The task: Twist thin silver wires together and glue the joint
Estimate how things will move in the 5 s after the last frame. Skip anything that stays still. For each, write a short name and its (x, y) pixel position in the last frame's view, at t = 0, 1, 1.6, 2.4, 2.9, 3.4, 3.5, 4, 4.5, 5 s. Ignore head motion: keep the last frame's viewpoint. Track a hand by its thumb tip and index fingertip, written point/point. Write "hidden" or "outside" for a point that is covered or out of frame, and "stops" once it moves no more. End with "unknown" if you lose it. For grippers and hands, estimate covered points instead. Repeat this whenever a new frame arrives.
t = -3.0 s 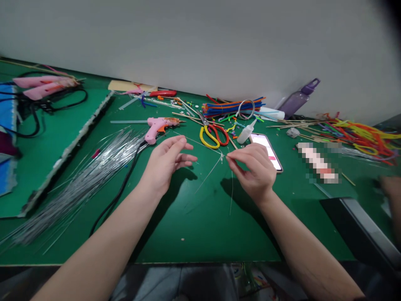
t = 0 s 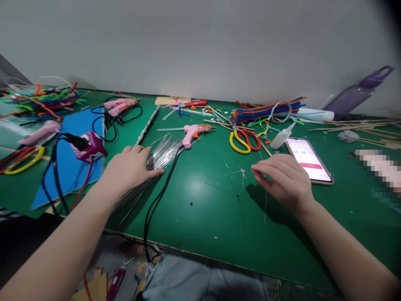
bundle of silver wires: (149, 170) (153, 165) (157, 156) (168, 149) (159, 158) stops
pink hot glue gun: (194, 132) (194, 132) (194, 132) (194, 132) (198, 124) (172, 111) (167, 115) (174, 118) (174, 116) (176, 118)
left hand: (163, 169)/(152, 156) (164, 156)/(163, 156) (166, 148)/(166, 148) (185, 136)/(178, 138) (194, 134)/(188, 137) (166, 122)/(160, 126) (162, 123)/(156, 127) (169, 125)/(163, 130) (171, 120)/(164, 123) (231, 129)/(231, 137)

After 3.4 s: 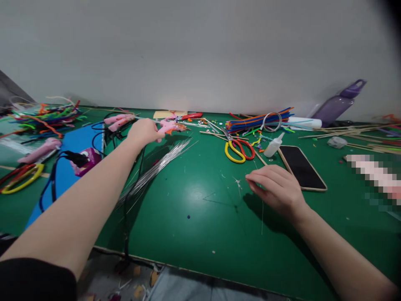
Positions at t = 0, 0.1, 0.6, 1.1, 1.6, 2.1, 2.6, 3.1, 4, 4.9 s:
twisted thin silver wire piece: (238, 182) (238, 182) (238, 181) (239, 181) (240, 176) (238, 176) (243, 169) (244, 169) (241, 176) (243, 174)
left hand: (164, 136)/(158, 139) (160, 137)/(154, 141) (166, 138)/(161, 143) (169, 134)/(162, 137) (224, 143)/(225, 149) (226, 159)/(227, 165) (230, 163)/(230, 165) (233, 165)/(235, 162) (236, 173)/(237, 174) (235, 172)/(237, 173)
right hand: (251, 182)/(247, 180) (251, 182)/(247, 180) (252, 182)/(247, 180) (252, 181)/(247, 179) (252, 178)/(247, 176) (250, 179)/(247, 177) (254, 176)/(251, 174) (254, 176)/(251, 173) (279, 163)/(273, 156) (284, 170)/(316, 156)

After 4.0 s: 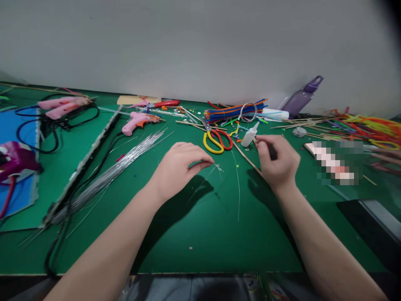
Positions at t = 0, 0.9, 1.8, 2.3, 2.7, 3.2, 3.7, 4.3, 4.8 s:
right hand: (254, 152)/(249, 145) (259, 158)/(284, 144) unknown

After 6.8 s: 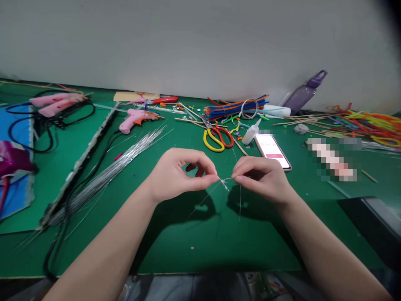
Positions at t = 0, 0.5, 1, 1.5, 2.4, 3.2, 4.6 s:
twisted thin silver wire piece: (224, 181) (224, 180) (224, 168) (228, 149) (223, 161) (224, 166) (224, 157)
left hand: (215, 178)/(212, 180) (217, 176)/(212, 179) (217, 162)/(217, 156) (211, 155)/(215, 150) (210, 158)/(216, 156) (211, 159)/(217, 160) (208, 161)/(212, 162)
right hand: (235, 181)/(234, 180) (235, 180)/(232, 179) (235, 171)/(235, 170) (242, 157)/(240, 157) (257, 157)/(241, 146) (235, 172)/(229, 159) (223, 177)/(227, 175)

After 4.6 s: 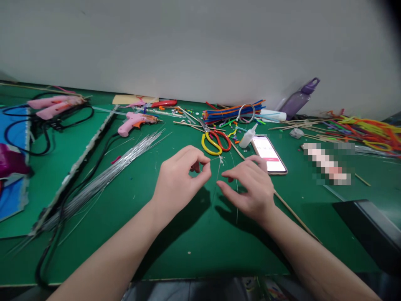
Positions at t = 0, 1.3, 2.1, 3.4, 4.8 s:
twisted thin silver wire piece: (221, 161) (223, 165) (222, 164) (225, 163) (207, 156)
left hand: (205, 165)/(209, 167) (218, 167)/(215, 170) (218, 167)/(214, 173) (215, 174)/(221, 170) (189, 143)/(184, 146)
right hand: (220, 181)/(224, 180) (227, 177)/(223, 177) (229, 173)/(227, 175) (228, 173)/(225, 173) (234, 161)/(227, 154)

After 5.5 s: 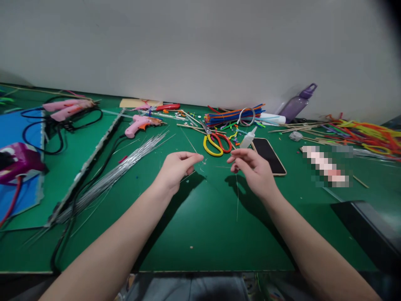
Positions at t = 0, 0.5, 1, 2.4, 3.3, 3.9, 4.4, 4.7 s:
twisted thin silver wire piece: (206, 164) (217, 185) (221, 179) (222, 183) (215, 187) stops
left hand: (205, 157)/(201, 160) (219, 177)/(215, 182) (224, 175)/(218, 177) (224, 172)/(217, 172) (214, 182)/(208, 180) (214, 184)/(207, 183) stops
right hand: (236, 160)/(231, 154) (226, 174)/(224, 172) (236, 161)/(231, 168) (236, 159)/(233, 169) (222, 168)/(218, 175) (220, 173)/(221, 178) (222, 178)/(226, 182) (222, 179)/(226, 184)

